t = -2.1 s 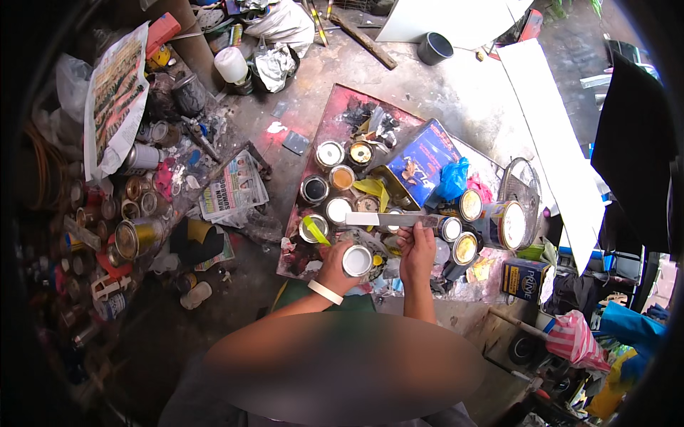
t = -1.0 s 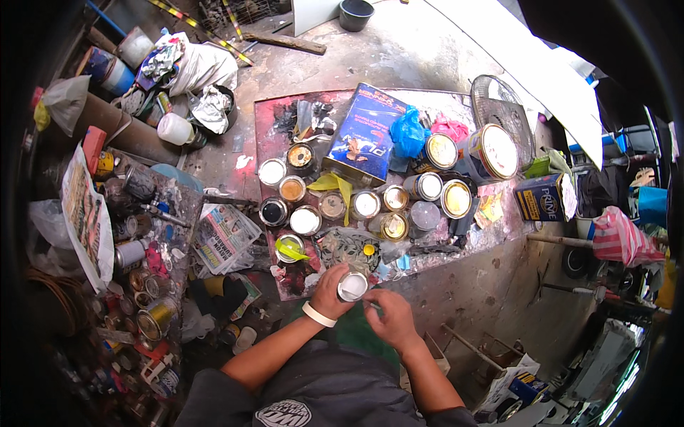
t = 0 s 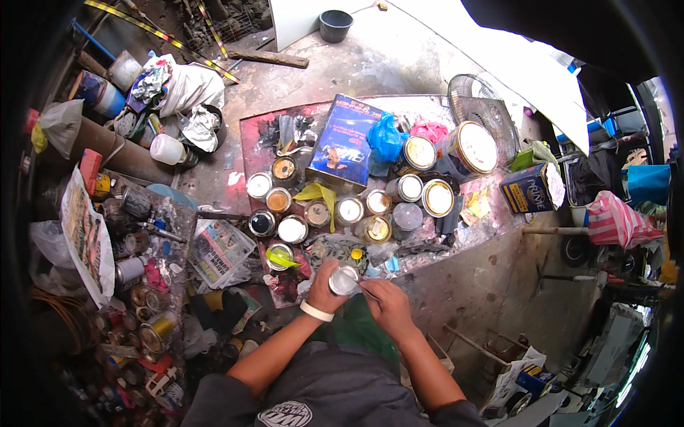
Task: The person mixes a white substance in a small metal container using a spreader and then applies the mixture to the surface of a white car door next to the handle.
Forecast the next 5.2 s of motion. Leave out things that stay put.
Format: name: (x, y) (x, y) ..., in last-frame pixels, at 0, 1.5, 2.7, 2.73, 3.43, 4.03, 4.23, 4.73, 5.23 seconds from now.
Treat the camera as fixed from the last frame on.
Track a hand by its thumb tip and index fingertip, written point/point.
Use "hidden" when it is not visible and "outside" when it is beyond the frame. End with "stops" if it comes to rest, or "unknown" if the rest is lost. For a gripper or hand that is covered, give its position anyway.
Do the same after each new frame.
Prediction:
small metal can of white paint: (343, 281) (346, 239) stops
flat metal spreader: (360, 287) (361, 212) stops
small lidded plastic cup of orange tint: (279, 200) (279, 200) (289, 205) (292, 213) (352, 305) (361, 310) (351, 295) (323, 236) (325, 230)
left hand: (350, 290)/(336, 262) (353, 254)/(327, 235) (293, 215)/(281, 185) (296, 224)/(284, 192) (347, 324)/(350, 284) (351, 317)/(363, 288) (346, 308)/(355, 281) (322, 250)/(323, 228) (319, 242)/(326, 221)
right hand: (368, 296)/(365, 285) (370, 208)/(373, 190) (392, 314)/(404, 295) (387, 315)/(398, 297) (364, 339)/(361, 334) (383, 307)/(386, 304) (377, 249)/(371, 254) (383, 292)/(382, 288) (379, 313)/(381, 310)

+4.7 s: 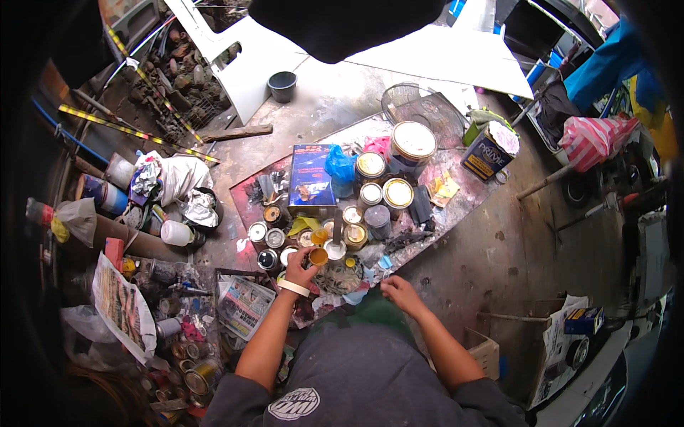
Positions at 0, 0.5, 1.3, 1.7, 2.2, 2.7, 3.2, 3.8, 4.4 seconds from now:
small lidded plastic cup of orange tint: (317, 256) (319, 252) (320, 250) (321, 250) (322, 251) (324, 251) (326, 253) (332, 254) (355, 263)
left hand: (319, 266)/(314, 248) (316, 261)/(315, 244) (316, 259)/(316, 242) (317, 259)/(317, 242) (317, 260)/(318, 244) (321, 260)/(320, 243) (325, 261)/(322, 244) (342, 263)/(337, 245) (357, 268)/(351, 255)
right hand: (382, 285)/(381, 284) (392, 310)/(395, 308) (391, 310)/(393, 309) (391, 310)/(393, 310) (391, 311)/(393, 310) (391, 311)/(394, 308) (363, 264)/(363, 253) (341, 263)/(335, 254) (360, 268)/(363, 259)

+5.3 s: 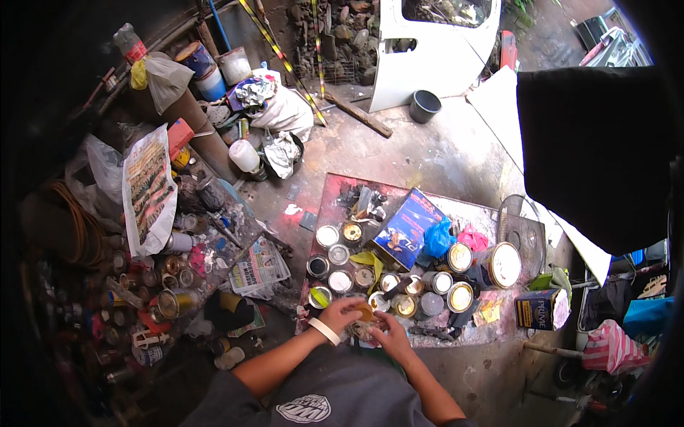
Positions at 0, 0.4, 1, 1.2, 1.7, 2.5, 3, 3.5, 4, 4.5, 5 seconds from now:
small metal can of white paint: (379, 302) (379, 302) (379, 302) (379, 302) (379, 302) (374, 327) (371, 348) stops
flat metal spreader: (397, 289) (397, 289) (397, 289) (397, 289) (391, 298) (386, 333) (383, 371) (387, 374) stops
small lidded plastic cup of orange tint: (363, 312) (318, 225) (330, 219) stops
left hand: (357, 310)/(358, 296) (316, 225)/(312, 217) (331, 222)/(328, 213) (328, 218)/(323, 203) (379, 331)/(365, 301) (383, 334)/(365, 312) (383, 352)/(364, 333) (384, 355)/(364, 334) stops
right hand: (369, 328)/(374, 318) (383, 373)/(392, 370) (392, 331)/(404, 323) (408, 287)/(422, 282) (393, 299)/(398, 297) (393, 337)/(387, 330) (392, 368)/(382, 362) (395, 369)/(385, 364) stops

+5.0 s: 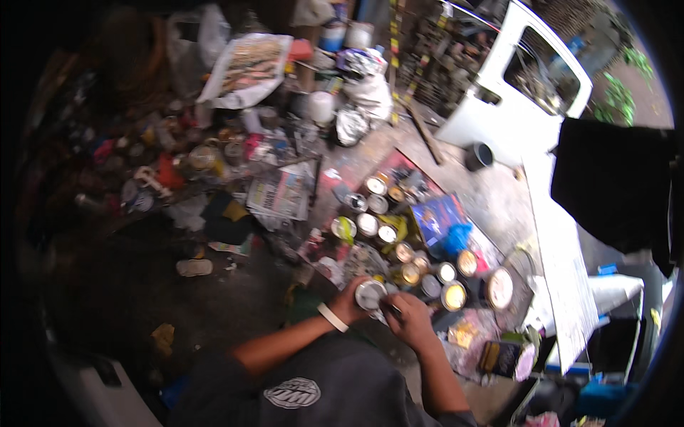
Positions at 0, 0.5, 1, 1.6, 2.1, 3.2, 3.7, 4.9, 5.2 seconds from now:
small metal can of white paint: (370, 295) (379, 291) (375, 293) (375, 295) (376, 294) (384, 289) (374, 277) (373, 277) (371, 263)
flat metal spreader: (388, 306) (401, 290) (395, 297) (391, 304) (393, 303) (412, 294) (410, 291) (401, 299) (400, 267)
left hand: (376, 312)/(370, 278) (381, 307)/(377, 274) (378, 309)/(373, 275) (376, 310)/(373, 278) (379, 310)/(376, 278) (384, 304)/(381, 272) (369, 295)/(377, 264) (366, 293)/(381, 264) (367, 282)/(376, 250)
right hand: (390, 307)/(390, 300) (397, 300)/(398, 290) (396, 299)/(396, 293) (396, 306)/(396, 297) (397, 307)/(398, 299) (416, 296)/(417, 291) (427, 297)/(425, 296) (414, 310)/(411, 308) (403, 279)/(407, 276)

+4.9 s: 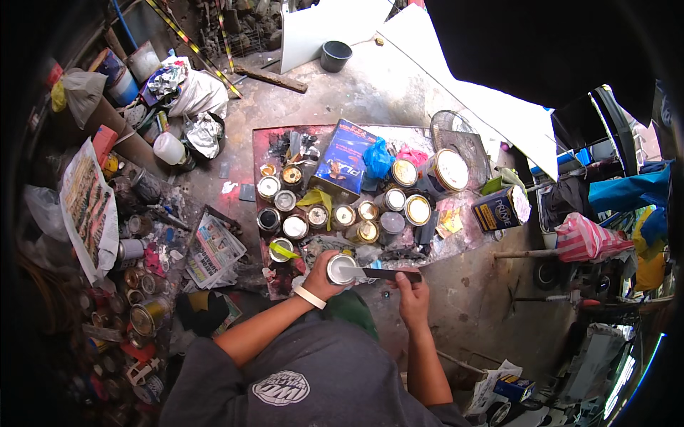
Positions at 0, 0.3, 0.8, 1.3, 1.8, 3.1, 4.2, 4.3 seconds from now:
small metal can of white paint: (341, 269) (329, 260) (337, 258) (344, 260) (348, 258) (362, 276) (361, 286) (361, 286)
flat metal spreader: (381, 274) (356, 261) (351, 253) (363, 254) (368, 268) (392, 292) (378, 300) (378, 299)
left hand: (349, 282)/(337, 252) (340, 271)/(320, 245) (346, 263)/(321, 242) (350, 270)/(328, 245) (352, 269)/(334, 242) (368, 291)/(355, 256) (367, 299)/(355, 266) (367, 299)/(355, 266)
right hand: (399, 273)/(395, 272) (367, 266)/(368, 261) (356, 260)/(350, 254) (368, 263)/(361, 256) (380, 282)/(374, 264) (406, 310)/(410, 294) (394, 304)/(394, 317) (393, 304)/(393, 317)

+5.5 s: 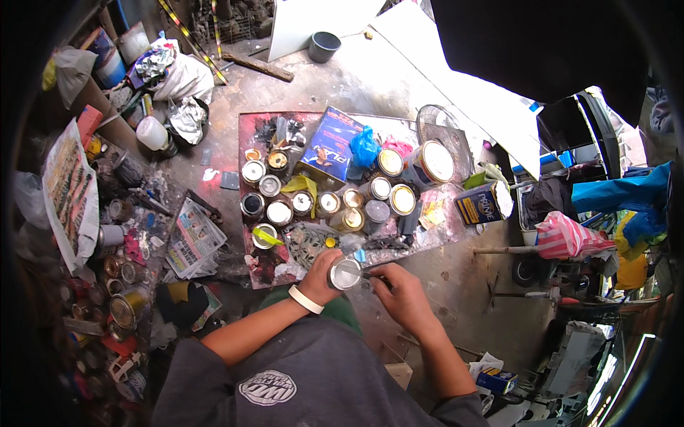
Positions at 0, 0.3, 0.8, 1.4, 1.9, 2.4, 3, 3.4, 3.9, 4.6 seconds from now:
small metal can of white paint: (344, 273) (333, 269) (323, 263) (325, 262) (324, 262) (321, 252) (312, 231) (307, 230) (304, 228) (309, 234)
flat metal spreader: (364, 275) (348, 287) (339, 276) (342, 266) (342, 268) (339, 269) (334, 228) (334, 200) (325, 196) (309, 177)
left hand: (346, 285)/(341, 253) (337, 279)/(328, 248) (329, 274)/(317, 242) (328, 274)/(318, 240) (326, 275)/(317, 242) (329, 266)/(311, 233) (326, 237)/(296, 221) (320, 234)/(289, 221) (317, 230)/(286, 221) (321, 236)/(288, 228)
right hand: (374, 282)/(374, 274) (352, 289)/(349, 279) (341, 281)/(339, 272) (348, 268)/(347, 260) (348, 274)/(346, 264) (345, 272)/(337, 263) (349, 229)/(343, 222) (349, 185)/(345, 184) (339, 175)/(336, 180) (324, 157)/(320, 161)

